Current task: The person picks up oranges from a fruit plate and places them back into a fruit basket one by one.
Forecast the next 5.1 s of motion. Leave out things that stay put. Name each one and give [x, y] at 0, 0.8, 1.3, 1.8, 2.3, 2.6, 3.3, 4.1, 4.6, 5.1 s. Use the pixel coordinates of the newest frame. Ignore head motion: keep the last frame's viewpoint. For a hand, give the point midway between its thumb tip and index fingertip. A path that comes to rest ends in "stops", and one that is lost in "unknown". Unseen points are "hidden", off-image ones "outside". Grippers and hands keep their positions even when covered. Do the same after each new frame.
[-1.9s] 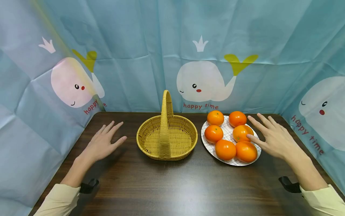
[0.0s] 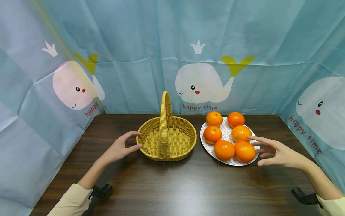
orange: [245, 152] [247, 151] [257, 146] [254, 137] [246, 130] [238, 128] [222, 130] [201, 132] [192, 134] [186, 136]
right hand: [252, 150] [248, 152] [259, 146] [258, 138] [250, 132] [242, 129] [225, 131] [202, 134] [193, 135] [186, 137]

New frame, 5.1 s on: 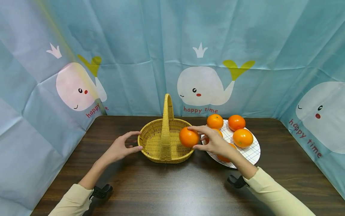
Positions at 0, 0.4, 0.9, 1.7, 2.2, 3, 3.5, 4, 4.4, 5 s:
orange: [189, 137] [187, 138] [156, 134] stops
orange: [226, 152] [226, 152] [226, 152] [226, 152] [226, 152] [226, 152] [227, 151] [229, 149] [233, 141] [225, 136]
right hand: [188, 139] [185, 141] [193, 140] [223, 132] [231, 139] [230, 151] [226, 152] [229, 150] [233, 143] [226, 138]

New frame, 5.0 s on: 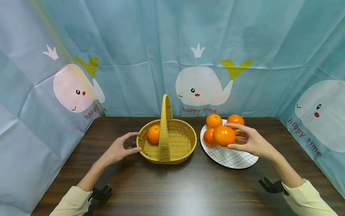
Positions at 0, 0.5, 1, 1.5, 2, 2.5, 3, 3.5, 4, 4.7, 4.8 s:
orange: [224, 136] [214, 132] [207, 131] [198, 135] [191, 136] [189, 137] [178, 145] stops
right hand: [225, 138] [214, 133] [207, 133] [197, 137] [189, 139] [187, 139] [188, 140] [201, 139] [216, 135] [214, 138] [213, 138]

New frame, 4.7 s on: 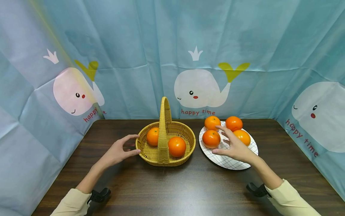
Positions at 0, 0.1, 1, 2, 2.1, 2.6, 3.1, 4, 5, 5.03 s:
orange: [211, 139] [211, 139] [211, 139] [209, 135] [208, 134] [202, 129] [197, 127] [188, 126] [182, 127] [182, 127]
right hand: [212, 139] [211, 140] [208, 139] [207, 135] [206, 134] [201, 130] [196, 127] [186, 126] [179, 128] [179, 128]

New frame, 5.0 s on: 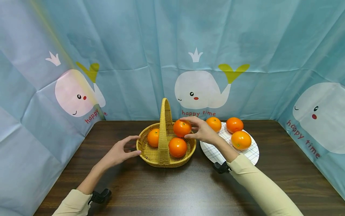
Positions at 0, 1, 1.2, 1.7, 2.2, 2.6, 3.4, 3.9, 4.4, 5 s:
orange: [182, 128] [172, 134] stops
orange: [241, 140] [241, 140] [241, 140] [241, 140] [241, 140] [241, 140] [241, 140] [241, 140] [241, 137] [234, 131]
right hand: [180, 129] [204, 125] [208, 125] [214, 125] [224, 126] [240, 125] [244, 139] [242, 139] [243, 136] [236, 131]

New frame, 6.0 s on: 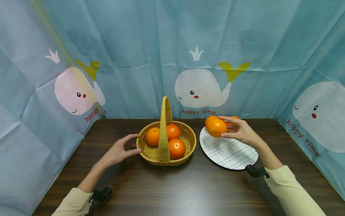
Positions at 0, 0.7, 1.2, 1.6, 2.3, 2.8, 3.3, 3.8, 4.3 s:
orange: [217, 128] [204, 127] [196, 128] [190, 128] [188, 131] [178, 149] stops
right hand: [218, 127] [205, 127] [196, 128] [189, 129] [188, 130] [204, 128] [217, 129] [216, 125] [211, 122]

